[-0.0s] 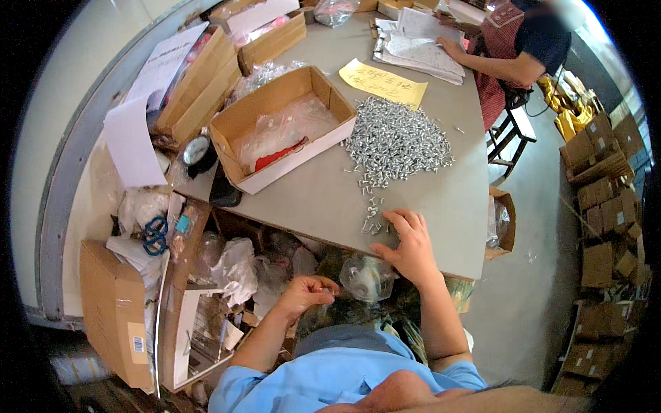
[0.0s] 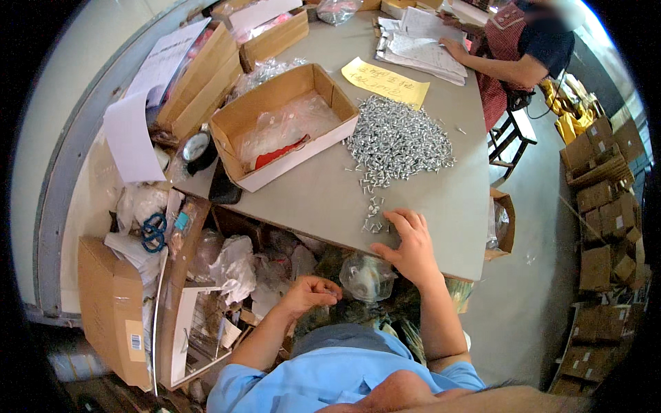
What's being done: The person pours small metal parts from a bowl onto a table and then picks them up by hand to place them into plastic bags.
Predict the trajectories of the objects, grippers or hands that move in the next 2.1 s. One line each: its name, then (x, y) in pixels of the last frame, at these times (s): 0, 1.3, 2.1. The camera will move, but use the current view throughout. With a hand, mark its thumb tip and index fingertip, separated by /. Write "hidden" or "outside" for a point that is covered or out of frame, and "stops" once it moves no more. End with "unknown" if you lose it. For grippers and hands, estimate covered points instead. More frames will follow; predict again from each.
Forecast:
handful of small metal screws: (373, 216) (375, 225) (386, 217)
left hand: (333, 298)/(327, 299) (379, 305)/(379, 291) (382, 305)/(377, 298)
right hand: (377, 246)/(388, 215) (375, 233)/(370, 216) (377, 215)/(379, 206)

